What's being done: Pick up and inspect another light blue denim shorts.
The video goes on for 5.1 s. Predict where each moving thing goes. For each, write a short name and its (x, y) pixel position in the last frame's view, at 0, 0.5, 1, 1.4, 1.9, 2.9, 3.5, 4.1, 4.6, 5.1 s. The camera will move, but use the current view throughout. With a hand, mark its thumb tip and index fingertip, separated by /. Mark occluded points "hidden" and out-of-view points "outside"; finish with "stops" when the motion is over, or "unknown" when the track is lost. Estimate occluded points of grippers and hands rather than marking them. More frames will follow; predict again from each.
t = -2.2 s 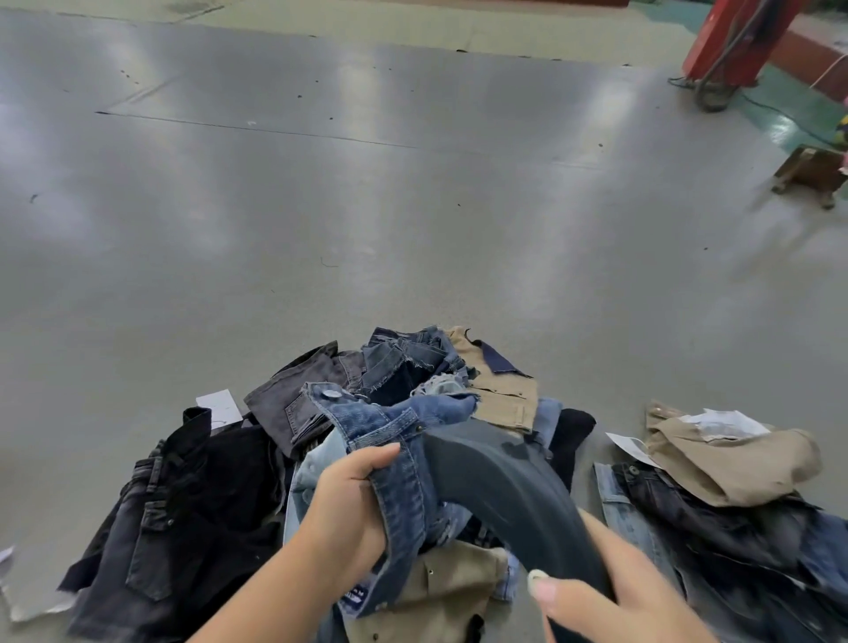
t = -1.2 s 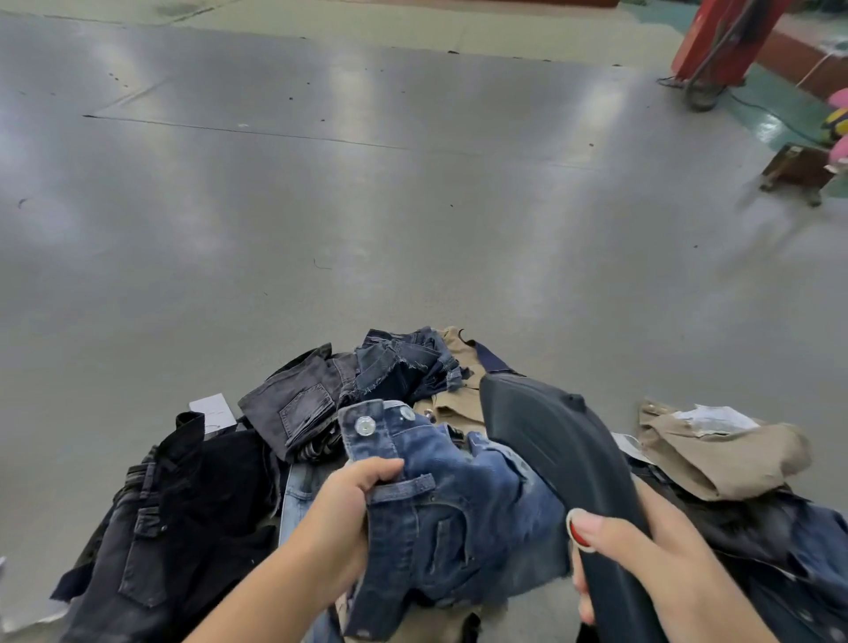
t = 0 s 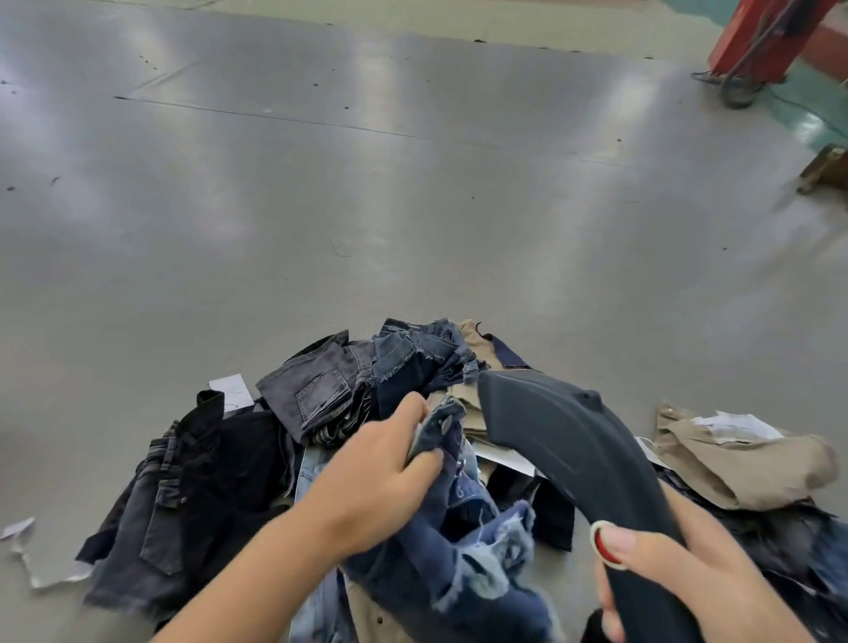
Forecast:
blue distressed denim shorts: (437, 550) (371, 566) (370, 574) (374, 576) (377, 532) (382, 458) (410, 404) (464, 480) (375, 498) (388, 495)
dark handheld nozzle with red button and hose: (598, 469) (576, 484) (579, 488) (562, 489) (597, 466) (580, 450) (509, 424) (687, 363) (587, 400) (510, 470)
left hand: (440, 444)/(433, 440) (404, 434)/(396, 428) (399, 435)/(397, 424) (398, 438)/(403, 423) (401, 387)/(409, 390) (397, 476)/(385, 481) (463, 403)/(467, 405) (418, 453)/(420, 403) (359, 399)/(392, 415) (375, 451)/(392, 399)

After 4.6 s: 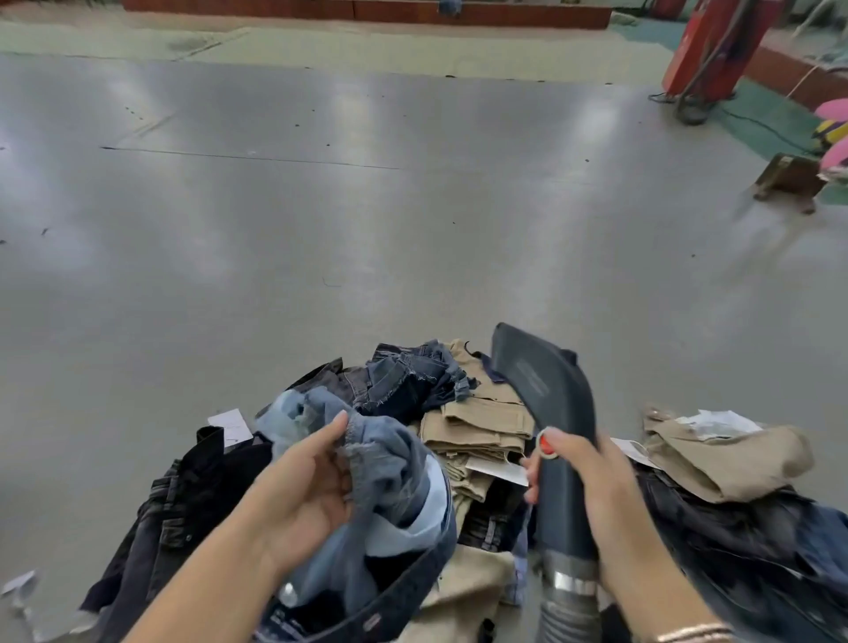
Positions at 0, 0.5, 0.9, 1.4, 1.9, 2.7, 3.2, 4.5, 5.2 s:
blue distressed denim shorts: (378, 510) (389, 507) (370, 533) (374, 452) (401, 523) (405, 473) (412, 479) (371, 456) (399, 469)
dark handheld nozzle with red button and hose: (559, 404) (493, 469) (468, 485) (501, 470) (487, 483) (547, 462) (535, 459) (599, 431) (582, 434)
left hand: (357, 419)/(389, 433) (375, 467)/(388, 417) (330, 411)/(408, 416) (357, 420)/(415, 417) (375, 437)/(432, 426) (424, 497)/(437, 475) (415, 515)/(431, 501) (355, 583)/(375, 551) (366, 581)/(383, 564)
right hand: (532, 440)/(525, 437) (491, 537)/(474, 462) (469, 556)/(443, 467) (501, 560)/(474, 516) (488, 562)/(466, 535) (531, 516)/(532, 526) (506, 530)/(522, 516) (569, 495)/(573, 503) (558, 453)/(563, 474)

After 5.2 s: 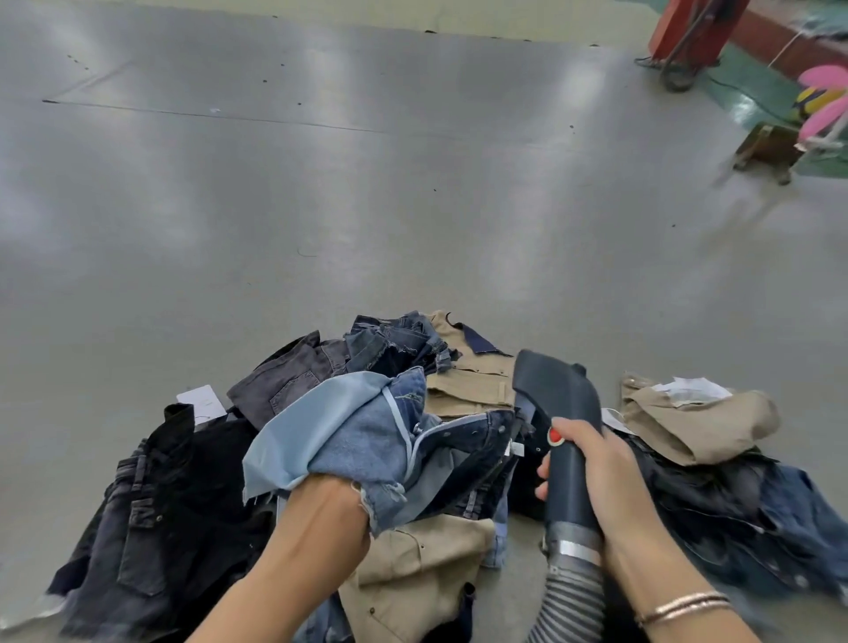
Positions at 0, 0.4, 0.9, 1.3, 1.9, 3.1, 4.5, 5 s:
blue distressed denim shorts: (378, 444) (379, 464) (381, 454) (381, 450) (401, 486) (387, 450) (392, 434) (355, 397)
dark handheld nozzle with red button and hose: (567, 404) (488, 443) (488, 428) (494, 444) (528, 398) (523, 425) (543, 369) (463, 458)
left hand: (345, 559)/(362, 541) (326, 590)/(342, 567) (338, 565)/(359, 546) (383, 528)/(390, 521) (386, 437)/(423, 428) (401, 467)/(356, 425) (333, 397)/(364, 384) (329, 393)/(356, 376)
right hand: (542, 425)/(547, 445) (476, 476)/(491, 495) (472, 453)/(493, 475) (478, 486)/(501, 498) (505, 447)/(512, 457) (501, 464)/(502, 459) (521, 418)/(513, 425) (451, 523)/(439, 451)

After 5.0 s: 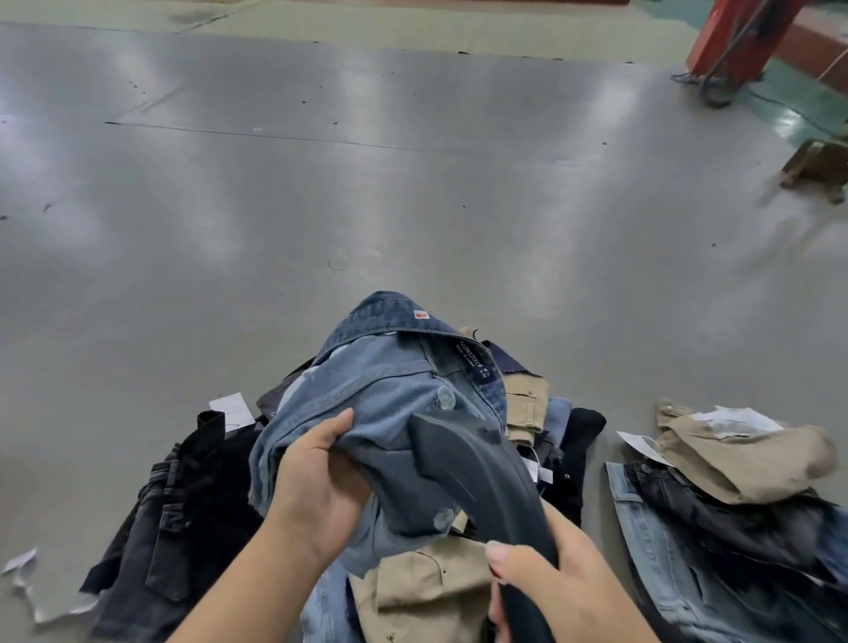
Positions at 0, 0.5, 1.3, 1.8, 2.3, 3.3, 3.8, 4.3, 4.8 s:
blue distressed denim shorts: (384, 418) (383, 430) (384, 437) (408, 443) (394, 442) (481, 562) (388, 595) (420, 547) (414, 452)
dark handheld nozzle with red button and hose: (497, 491) (586, 446) (530, 476) (563, 458) (713, 407) (553, 410) (598, 412) (526, 436) (537, 499)
left hand: (359, 412)/(386, 396) (359, 421)/(384, 407) (419, 466)/(422, 447) (424, 470)/(436, 485) (477, 572)/(437, 532) (435, 465)/(442, 422) (416, 501)/(382, 511) (400, 433)/(434, 457) (374, 380)/(437, 382)
right hand: (484, 560)/(471, 481) (552, 520)/(556, 505) (518, 536)/(509, 529) (536, 495)/(547, 516) (681, 445)/(676, 468) (534, 465)/(522, 474) (570, 462)/(563, 459) (503, 471)/(514, 475) (533, 580)/(516, 496)

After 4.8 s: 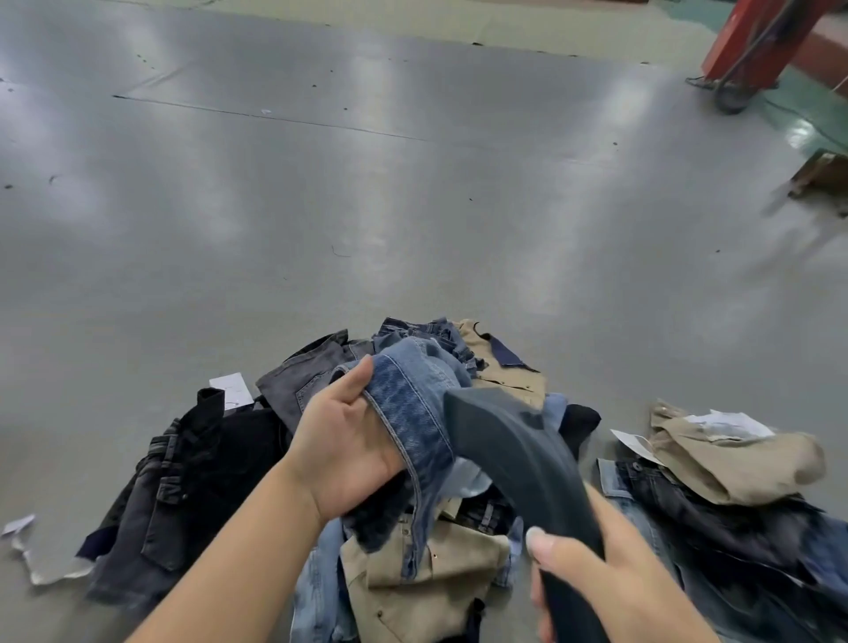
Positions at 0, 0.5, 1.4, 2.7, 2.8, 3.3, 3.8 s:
blue distressed denim shorts: (413, 431) (453, 499) (422, 532) (436, 513) (446, 514) (468, 508) (412, 455)
dark handheld nozzle with red button and hose: (533, 477) (533, 432) (500, 501) (547, 493) (561, 462) (608, 443) (505, 511)
left hand: (377, 359)/(439, 364) (397, 392)/(471, 427) (412, 423)/(464, 453) (404, 444)/(439, 470) (411, 455)/(443, 477) (441, 489)/(460, 467) (406, 433)/(443, 430)
right hand: (525, 553)/(512, 474) (504, 461)/(512, 462) (463, 573)/(454, 503) (522, 561)/(511, 518) (530, 506)/(534, 502) (566, 499)/(578, 492) (505, 560)/(509, 495)

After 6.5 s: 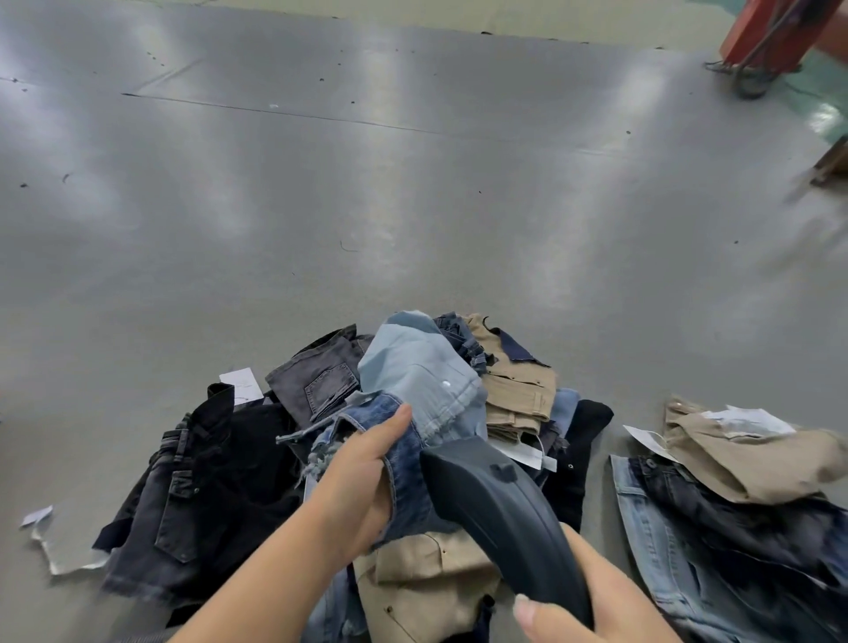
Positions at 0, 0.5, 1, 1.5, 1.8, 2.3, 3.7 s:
blue distressed denim shorts: (413, 411) (433, 452) (382, 410) (422, 432) (426, 443) (412, 439) (417, 459)
dark handheld nozzle with red button and hose: (510, 520) (611, 479) (508, 520) (544, 488) (615, 453) (509, 507) (519, 517)
left hand: (415, 409)/(444, 404) (398, 394)/(435, 383) (415, 407)/(436, 399) (435, 428)/(454, 407) (422, 418)/(445, 398) (412, 420)/(450, 399) (394, 406)/(451, 404)
right hand: (436, 491)/(444, 475) (589, 540)/(580, 512) (504, 548)/(510, 484) (517, 516)/(523, 519) (584, 489)/(592, 502) (492, 562)/(487, 546) (494, 548)/(514, 469)

